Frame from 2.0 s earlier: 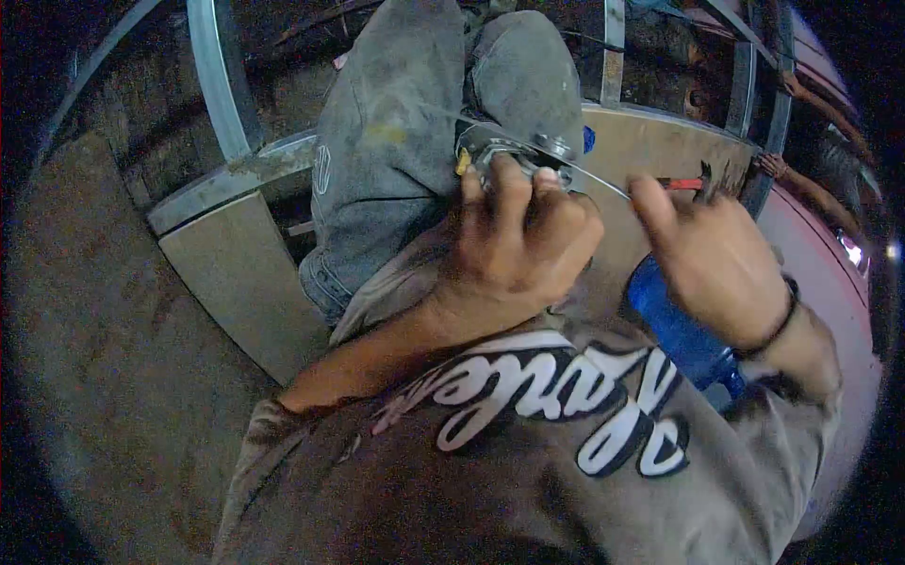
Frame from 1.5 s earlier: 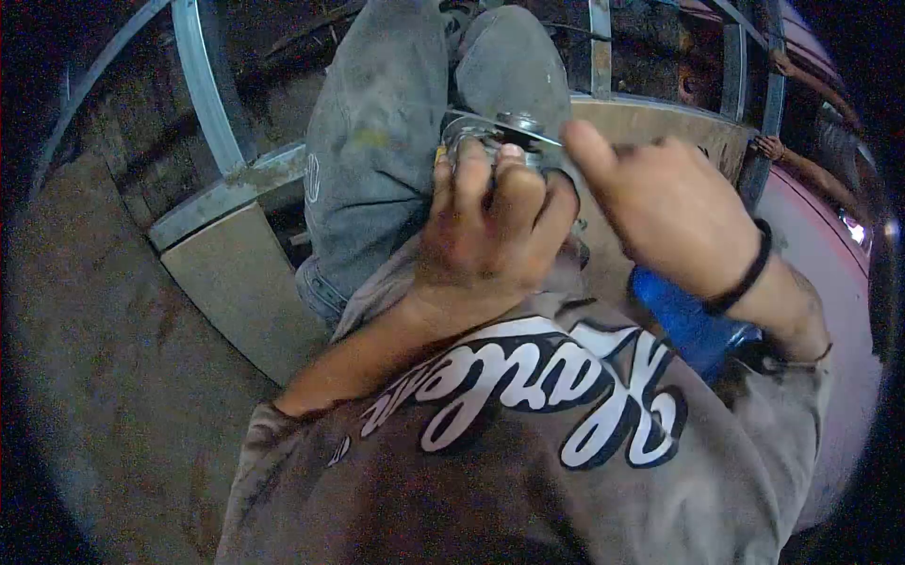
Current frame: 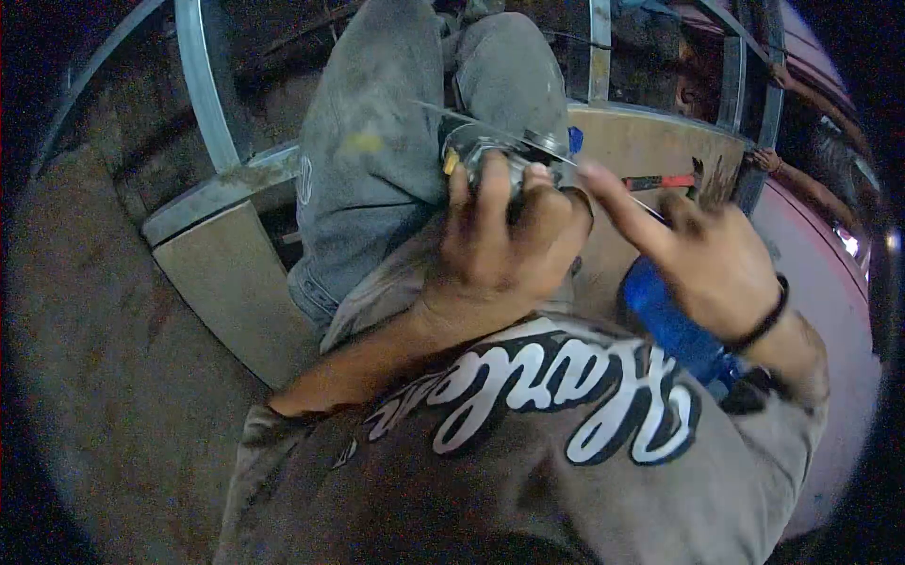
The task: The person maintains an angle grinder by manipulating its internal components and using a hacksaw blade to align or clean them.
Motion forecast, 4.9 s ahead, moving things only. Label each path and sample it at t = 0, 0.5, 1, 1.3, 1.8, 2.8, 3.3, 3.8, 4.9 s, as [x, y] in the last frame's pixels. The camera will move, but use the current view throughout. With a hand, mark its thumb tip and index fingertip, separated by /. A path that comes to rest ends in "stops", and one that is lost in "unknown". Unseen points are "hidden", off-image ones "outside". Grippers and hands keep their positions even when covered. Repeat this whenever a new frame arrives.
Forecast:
angle grinder: [481, 150] [497, 162] [488, 145] [496, 152] [499, 155] [493, 160] [476, 139] [499, 145] [525, 135]
hacksaw blade: [523, 140] [548, 156] [596, 176] [507, 134] [604, 184] [461, 119] [474, 86] [549, 138] [717, 98]
left hand: [552, 224]/[549, 199] [559, 234]/[571, 214] [545, 210]/[556, 196] [546, 220]/[549, 205] [560, 223]/[568, 205] [552, 227]/[557, 206] [498, 177]/[517, 146] [562, 224]/[575, 206] [558, 216]/[580, 186]
right hand: [671, 243]/[594, 174] [680, 270]/[611, 199] [695, 281]/[649, 202] [658, 254]/[595, 176] [704, 284]/[656, 207] [625, 230]/[555, 154] [648, 213]/[570, 129] [690, 276]/[634, 201] [678, 137]/[690, 67]

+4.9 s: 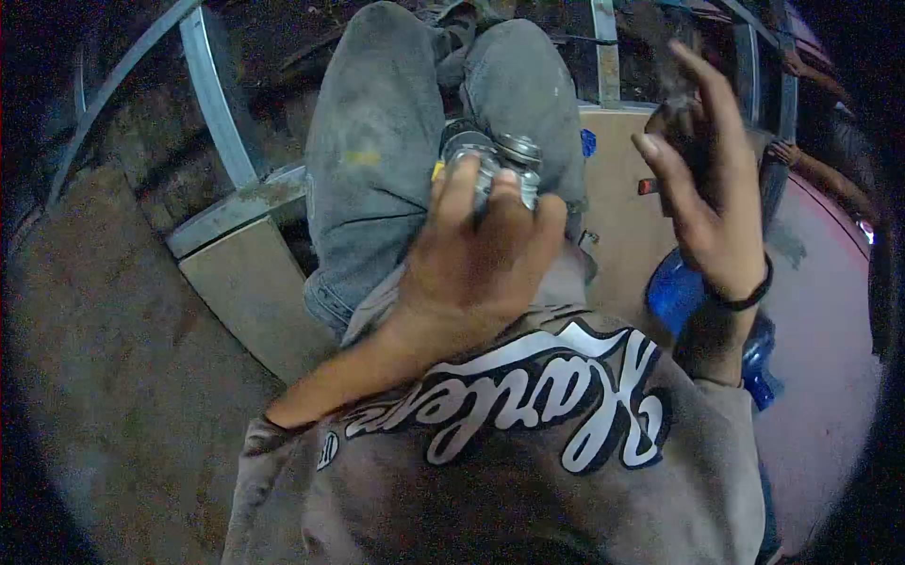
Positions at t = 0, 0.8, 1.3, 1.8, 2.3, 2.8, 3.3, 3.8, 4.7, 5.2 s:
angle grinder: [481, 158] [496, 144] [510, 147] [510, 145] [500, 141] [484, 130] [496, 123] [493, 143] [456, 142] [451, 144]
hacksaw blade: [684, 88] [570, 57] [566, 35] [567, 31] [569, 31] [543, 13] outside outside outside [404, 0]
left hand: [522, 236]/[539, 205] [543, 231]/[569, 215] [577, 220]/[575, 202] [593, 206]/[589, 189] [592, 189]/[579, 169] [557, 191]/[556, 173] [505, 177]/[535, 144] [477, 197]/[520, 159] [448, 187]/[494, 144] [447, 185]/[486, 144]
right hand: [643, 140]/[648, 56] [583, 149]/[549, 123] [610, 152]/[567, 130] [622, 151]/[574, 139] [620, 151]/[571, 133] [584, 127]/[545, 109] [513, 92]/[477, 76] [547, 111]/[479, 93] [491, 108]/[438, 84] [490, 110]/[422, 89]

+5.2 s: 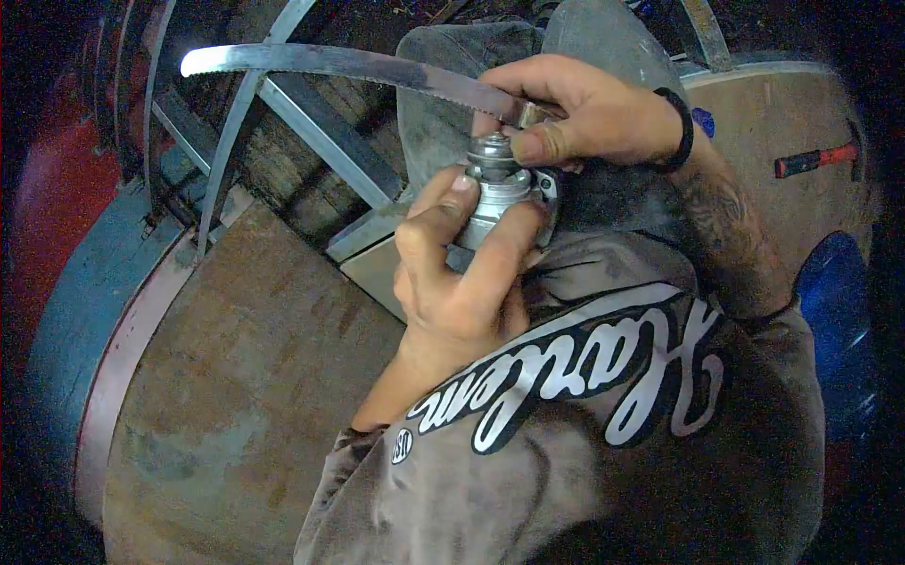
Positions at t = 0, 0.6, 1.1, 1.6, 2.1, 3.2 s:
angle grinder: [498, 205] [502, 199] [494, 193] [494, 186] [463, 190] [476, 197]
hacksaw blade: [368, 68] [369, 50] [356, 45] [371, 39] [412, 11] [482, 148]
left hand: [514, 243]/[532, 203] [514, 244]/[539, 197] [521, 235]/[529, 193] [508, 237]/[528, 194] [484, 241]/[498, 193] [509, 241]/[508, 201]
right hand: [514, 167]/[464, 132] [518, 161]/[484, 136] [521, 136]/[464, 127] [514, 145]/[475, 128] [525, 151]/[488, 102] [679, 230]/[659, 192]

